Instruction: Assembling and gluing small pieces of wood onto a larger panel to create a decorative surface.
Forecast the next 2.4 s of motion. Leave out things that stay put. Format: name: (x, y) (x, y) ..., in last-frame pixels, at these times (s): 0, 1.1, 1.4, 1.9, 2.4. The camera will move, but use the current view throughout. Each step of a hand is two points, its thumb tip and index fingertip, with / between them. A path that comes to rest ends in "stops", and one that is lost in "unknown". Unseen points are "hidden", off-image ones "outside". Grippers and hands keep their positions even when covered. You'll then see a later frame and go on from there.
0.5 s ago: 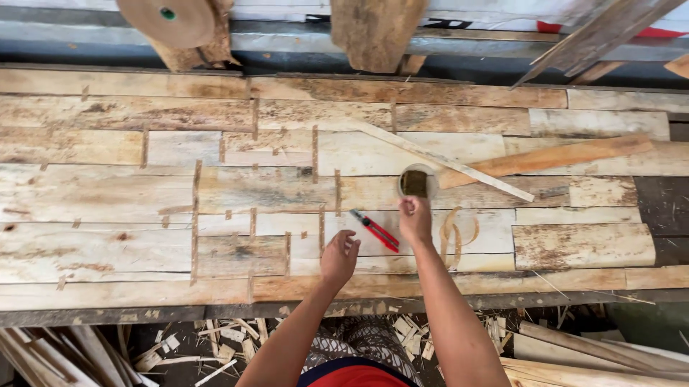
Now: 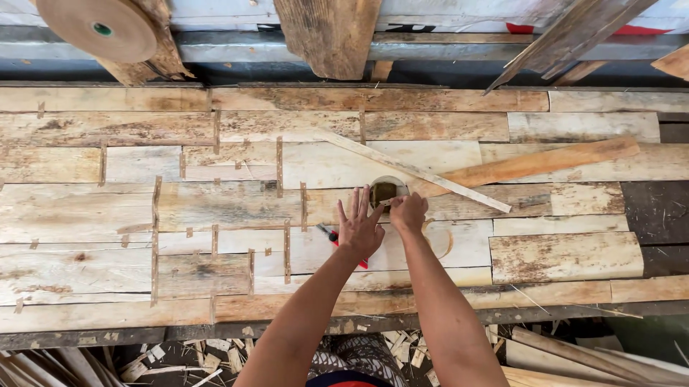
small piece of brown paper tape: hidden hidden hidden (341, 218) (284, 266)
left hand: (378, 228)/(381, 204) (382, 230)/(385, 202) (382, 229)/(380, 205) (283, 260)/(285, 244) (264, 274)/(270, 266)
right hand: (393, 201)/(393, 206) (393, 204)/(394, 204) (398, 201)/(398, 201) (347, 215)/(350, 214) (287, 258)/(290, 257)

